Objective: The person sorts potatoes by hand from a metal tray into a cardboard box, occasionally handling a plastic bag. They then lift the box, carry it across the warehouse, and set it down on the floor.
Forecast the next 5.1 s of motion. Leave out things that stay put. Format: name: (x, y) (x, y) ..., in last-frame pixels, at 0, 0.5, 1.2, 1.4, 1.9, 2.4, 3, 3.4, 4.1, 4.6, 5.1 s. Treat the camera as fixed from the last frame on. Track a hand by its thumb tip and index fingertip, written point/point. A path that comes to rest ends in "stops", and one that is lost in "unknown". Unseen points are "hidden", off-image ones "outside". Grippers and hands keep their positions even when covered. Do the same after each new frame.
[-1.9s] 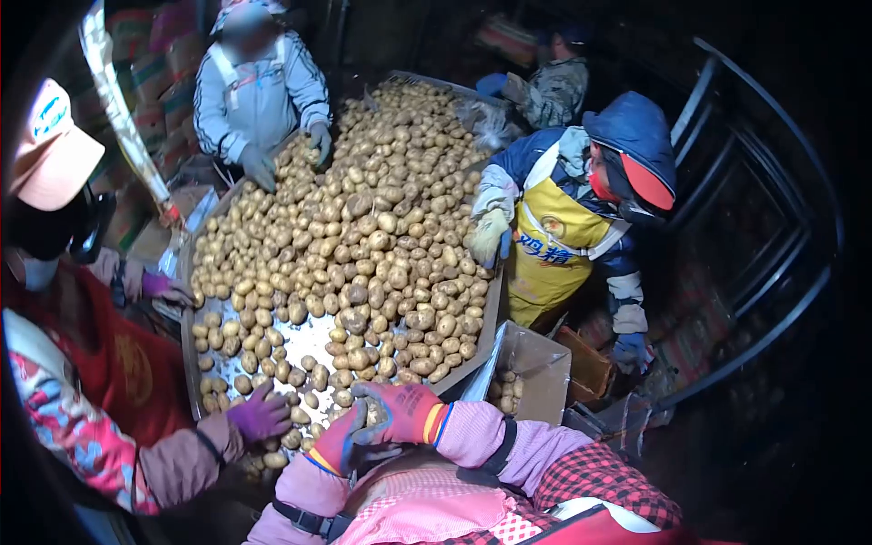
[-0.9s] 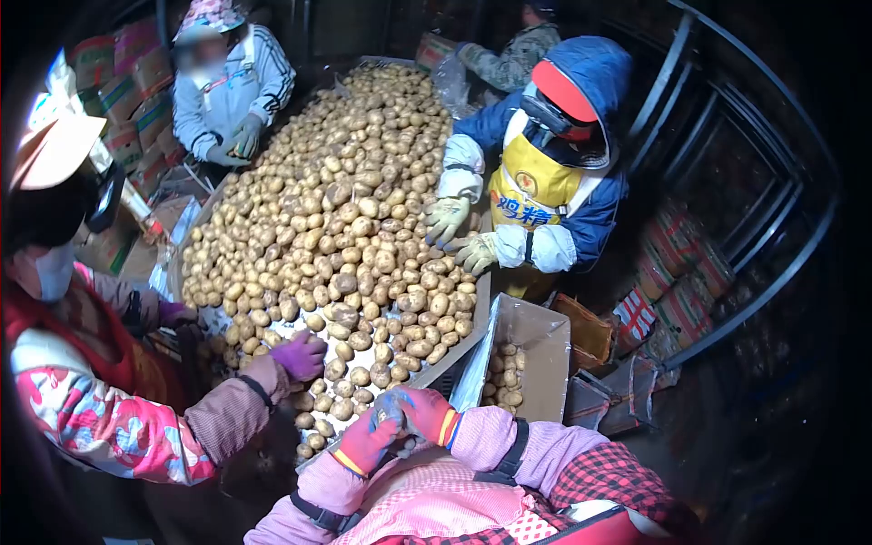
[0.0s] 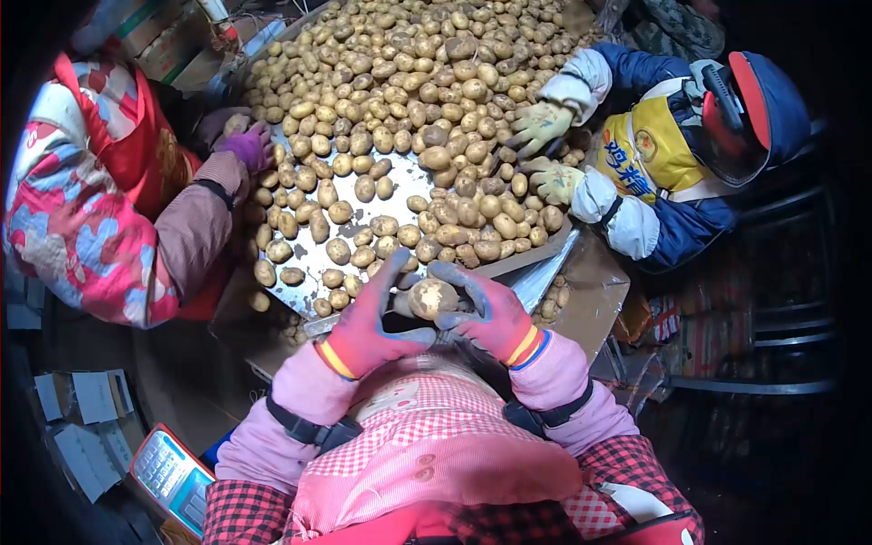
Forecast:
round potato with patchy skin: (432, 298) (424, 310) (429, 324) (445, 332) (555, 280) hidden hidden hidden hidden hidden hidden
large oval potato: hidden hidden hidden hidden hidden (395, 148) (388, 250) (398, 311) (399, 269) (475, 253) hidden
left hand: (428, 333)/(416, 264) (406, 297)/(426, 297) (422, 314)/(426, 300) (439, 318)/(436, 315) (432, 339)/(428, 317) (364, 353)/(366, 336) (355, 283)/(375, 287) (392, 292)/(417, 300) (380, 257)/(403, 251) (395, 274)/(425, 287) (336, 315)/(361, 318)
right hand: (442, 324)/(441, 270) (403, 334)/(416, 283) (449, 321)/(477, 274) (434, 357)/(437, 293) (542, 287)/(559, 259) (409, 157)/(409, 124) (388, 271)/(390, 237) (400, 327)/(393, 295) (472, 316)/(470, 277) (463, 264)/(466, 246) (425, 208)/(413, 190)

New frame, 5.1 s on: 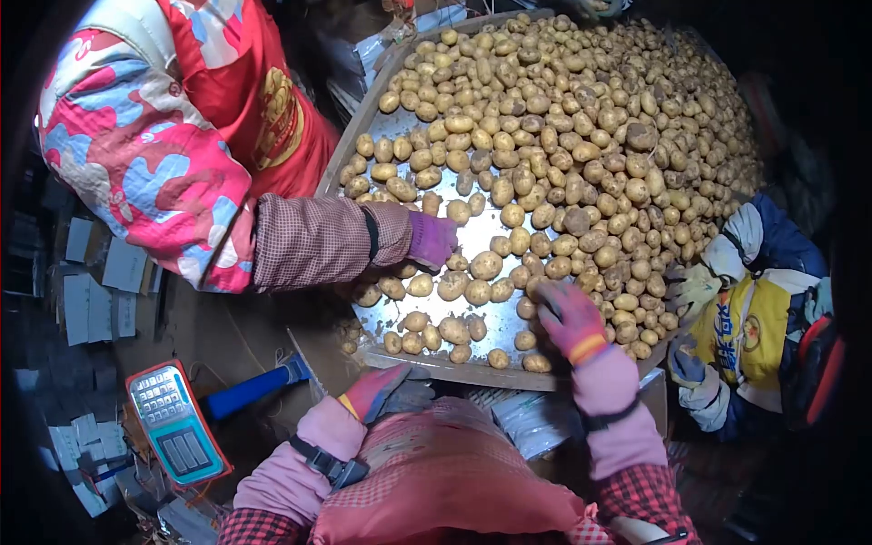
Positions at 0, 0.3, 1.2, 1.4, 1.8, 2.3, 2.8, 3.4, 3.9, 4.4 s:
yellow-brown potato: (520, 277) (475, 266) (612, 442) hidden hidden hidden hidden hidden hidden hidden
round pale potato: hidden hidden hidden hidden hidden hidden (547, 217) (461, 377) (481, 391) (490, 411)
left hand: (403, 365)/(424, 374) (373, 383)/(395, 383) (429, 367)/(445, 372) (414, 354)/(435, 361) (410, 360)/(430, 368) (387, 367)/(409, 372) (369, 368)/(391, 369) (447, 354)/(473, 369) (487, 384)/(494, 388) (493, 407)/(509, 409)
right hand: (542, 313)/(540, 288) (490, 276)/(468, 253) (607, 429)/(599, 436) (589, 448)/(589, 444) (686, 322)/(700, 288) (542, 312)/(558, 278) (539, 226)/(552, 201) (454, 399)/(461, 343) (462, 410)/(485, 375) (513, 382)/(506, 376)

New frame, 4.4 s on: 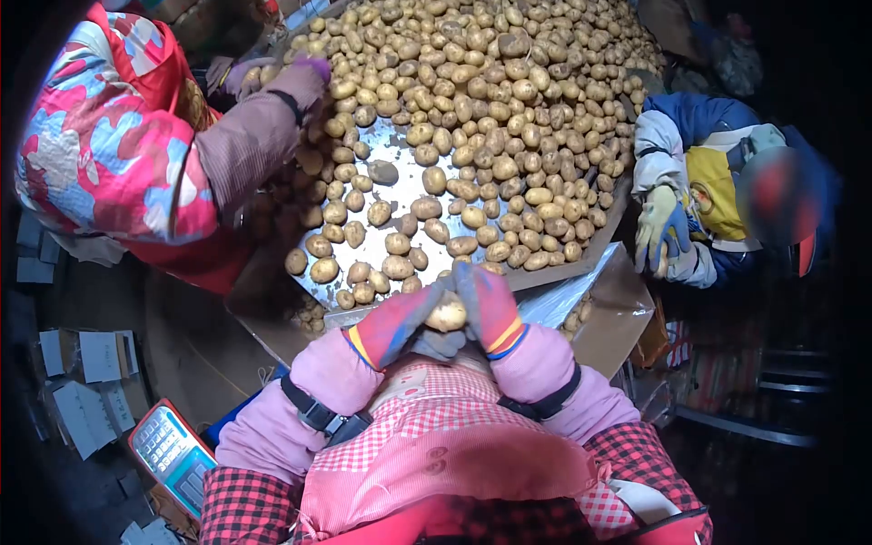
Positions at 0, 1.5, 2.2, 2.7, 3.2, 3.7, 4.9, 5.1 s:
round pale potato: (446, 312) (623, 216) (634, 353) (623, 342) (565, 335) hidden hidden hidden
left hand: (439, 297)/(462, 302) (417, 278)/(439, 299) (406, 284)/(417, 307) (408, 276)/(418, 305) (404, 279)/(408, 297) (400, 277)/(408, 298) (409, 277)/(415, 297) (408, 277)/(419, 291)
right hand: (458, 278)/(450, 277) (607, 198)/(586, 189) (659, 339)/(646, 327) (647, 335)/(635, 328) (563, 332)/(577, 331) (563, 332)/(576, 330) (642, 421)/(646, 421) (650, 386)/(659, 384)

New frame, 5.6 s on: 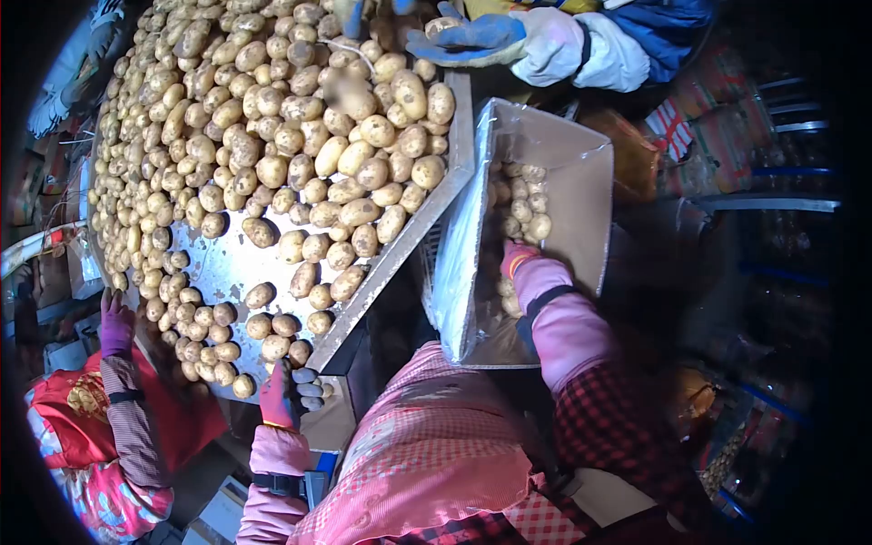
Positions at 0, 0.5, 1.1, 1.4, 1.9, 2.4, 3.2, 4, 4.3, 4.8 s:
left hand: (276, 359)/(297, 365) (278, 359)/(297, 367) (279, 360)/(298, 373) (277, 376)/(308, 375) (276, 448)/(291, 431) (293, 461)/(304, 444) (323, 466)/(315, 453) (327, 487)/(336, 477) stops
right hand: (502, 265)/(510, 245) (500, 283)/(495, 272) (700, 325)/(697, 318) (677, 267)/(681, 258) (367, 247)/(349, 208) (255, 317)/(225, 281) (250, 248)/(255, 233) (272, 256)/(272, 244) (278, 258)/(275, 246) (300, 252)/(297, 243)

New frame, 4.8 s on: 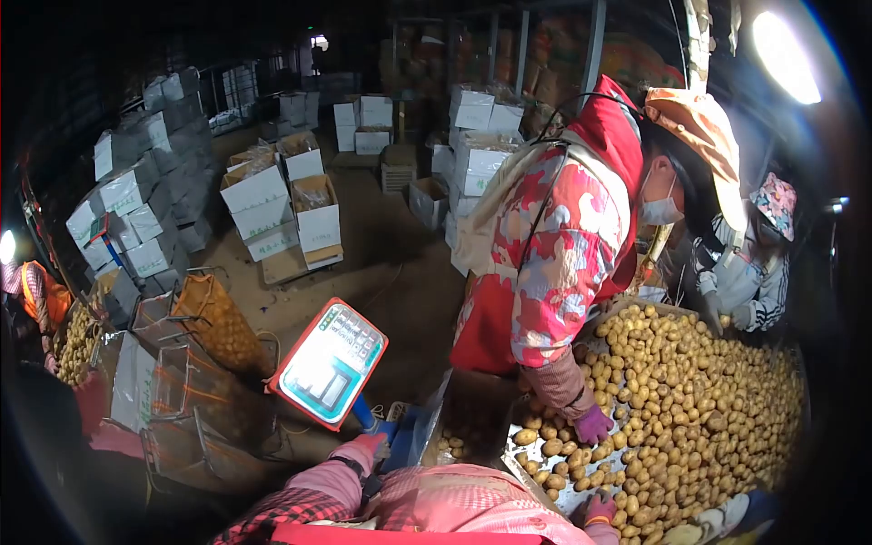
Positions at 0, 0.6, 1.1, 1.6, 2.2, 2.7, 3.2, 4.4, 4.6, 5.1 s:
left hand: (385, 433)/(386, 441) (381, 449)/(381, 450) (387, 465)/(384, 467) (424, 494)/(423, 473) (516, 475)/(527, 460) (525, 514)/(540, 504) (542, 501)/(558, 490) (574, 488)/(593, 473) (573, 483)/(591, 467) (572, 481)/(588, 466)
right hand: (596, 495)/(597, 492) (608, 512)/(621, 505) (595, 524)/(615, 511) (594, 524)/(615, 510) (595, 524)/(615, 510) (595, 524)/(616, 510) (600, 525)/(615, 511) (583, 497)/(607, 484) (601, 475)/(620, 458) (624, 493)/(638, 483)

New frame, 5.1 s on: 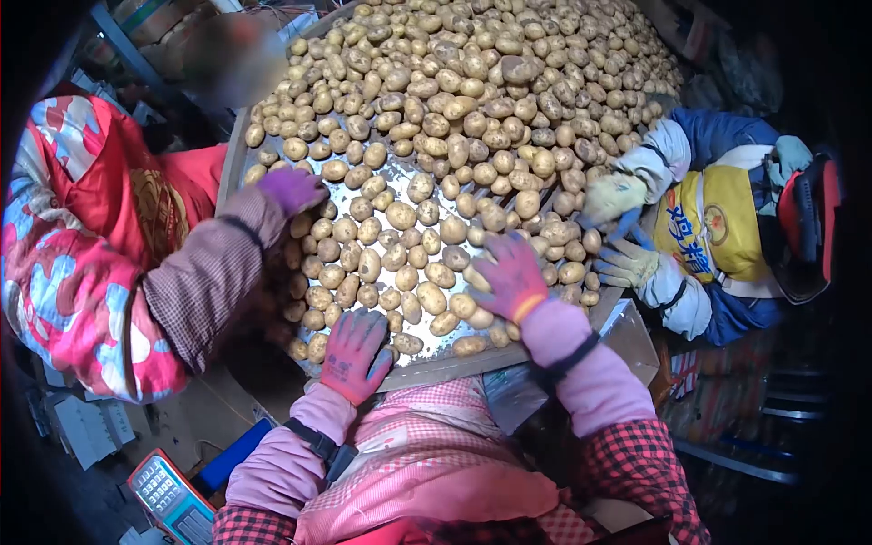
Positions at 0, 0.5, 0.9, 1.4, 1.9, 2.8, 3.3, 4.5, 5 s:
round yellow potato: (454, 230) (454, 230) (450, 225) (497, 266) hidden hidden hidden hidden hidden
small yellow potato: hidden hidden hidden hidden hidden hidden hidden (403, 379) (453, 403)
oblong tan potato: hidden hidden hidden hidden hidden hidden hidden (489, 260) (566, 342)
left hand: (389, 357)/(384, 322) (389, 359)/(382, 325) (388, 356)/(383, 321) (394, 356)/(389, 320) (443, 393)/(455, 367) (384, 371)/(383, 339) (383, 371)/(383, 340) (400, 358)/(425, 357) (451, 391)/(464, 383)
right hand: (477, 283)/(482, 254) (424, 317)/(431, 282) (460, 237)/(445, 210) (497, 270)/(492, 246) (600, 356)/(608, 342) (538, 228)/(531, 222) (501, 212)/(500, 205) (493, 275)/(482, 262) (587, 341)/(559, 321)

